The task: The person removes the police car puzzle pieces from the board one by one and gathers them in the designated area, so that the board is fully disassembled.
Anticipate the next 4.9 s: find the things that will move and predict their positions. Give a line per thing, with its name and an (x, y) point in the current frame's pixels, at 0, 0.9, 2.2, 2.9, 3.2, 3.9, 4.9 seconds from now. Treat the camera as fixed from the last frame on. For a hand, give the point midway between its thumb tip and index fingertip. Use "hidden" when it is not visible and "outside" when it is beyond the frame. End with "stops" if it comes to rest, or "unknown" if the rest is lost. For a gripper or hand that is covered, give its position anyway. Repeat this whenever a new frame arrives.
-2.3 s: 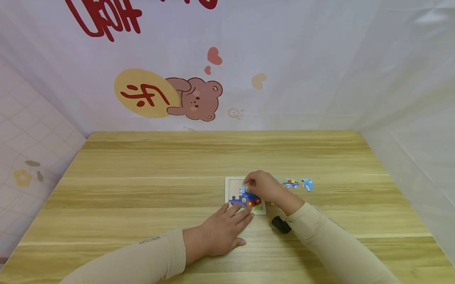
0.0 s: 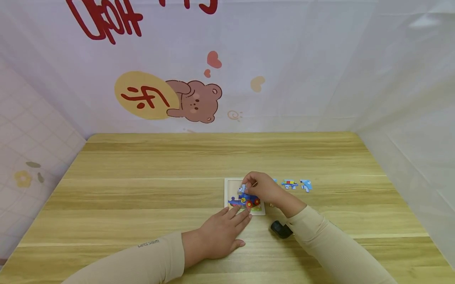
blue puzzle piece with white face and yellow badge: (243, 193) (265, 185) (292, 197) (294, 204) (292, 207) (294, 201) (294, 203)
right hand: (244, 190) (266, 180) (292, 194) (294, 201) (294, 202) (295, 199) (288, 190)

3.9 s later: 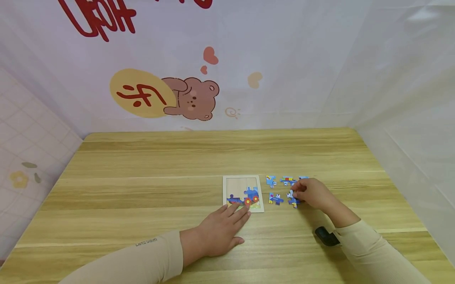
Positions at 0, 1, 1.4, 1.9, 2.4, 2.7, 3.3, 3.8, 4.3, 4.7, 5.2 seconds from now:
right hand: (294, 196) (287, 187) (270, 184) (255, 189) (251, 193) (250, 193) (251, 192) (251, 192) (252, 193) (253, 192) (255, 189)

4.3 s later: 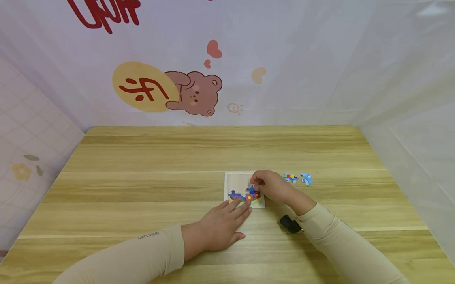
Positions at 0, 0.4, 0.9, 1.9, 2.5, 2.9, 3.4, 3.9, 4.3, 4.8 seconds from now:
blue puzzle piece with car rear: (252, 189) (252, 189) (255, 187) (291, 178) (307, 186) (310, 193) stops
right hand: (254, 189) (255, 188) (257, 185) (292, 176) (308, 185) (311, 192) stops

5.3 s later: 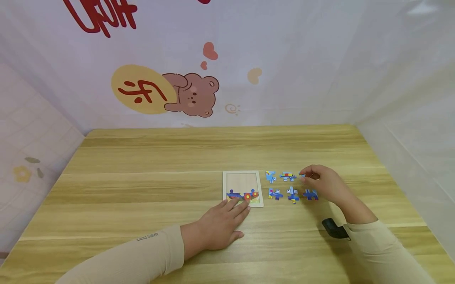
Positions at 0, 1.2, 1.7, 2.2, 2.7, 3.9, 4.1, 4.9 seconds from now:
blue and yellow corner puzzle piece: (232, 196) (232, 196) (232, 196) (231, 196) (231, 196) (235, 190) (240, 188) (261, 193)
right hand: (301, 179) (244, 186) (234, 191) (231, 193) (231, 194) (236, 187) (242, 184) (262, 189)

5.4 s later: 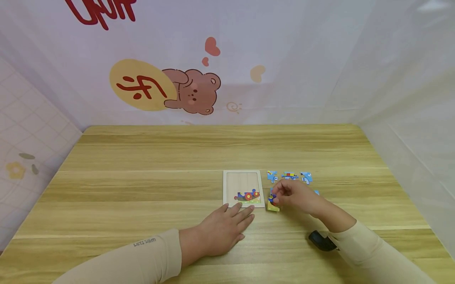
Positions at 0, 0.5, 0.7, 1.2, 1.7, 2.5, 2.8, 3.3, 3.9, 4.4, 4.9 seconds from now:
blue and yellow corner puzzle piece: (273, 204) (277, 211) stops
right hand: (274, 200) (277, 208) (277, 209) (277, 211) (276, 211) (275, 205) (267, 196) (250, 193) (243, 197) stops

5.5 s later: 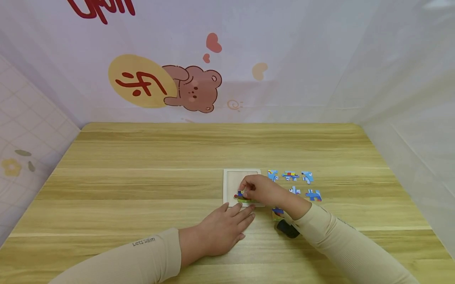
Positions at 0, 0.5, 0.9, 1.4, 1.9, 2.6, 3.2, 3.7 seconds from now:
puzzle edge piece with red wheel: (242, 196) (249, 192) (265, 191) (282, 194) (295, 203) (299, 214) stops
right hand: (243, 195) (251, 189) (265, 188) (284, 192) (297, 202) (300, 214) stops

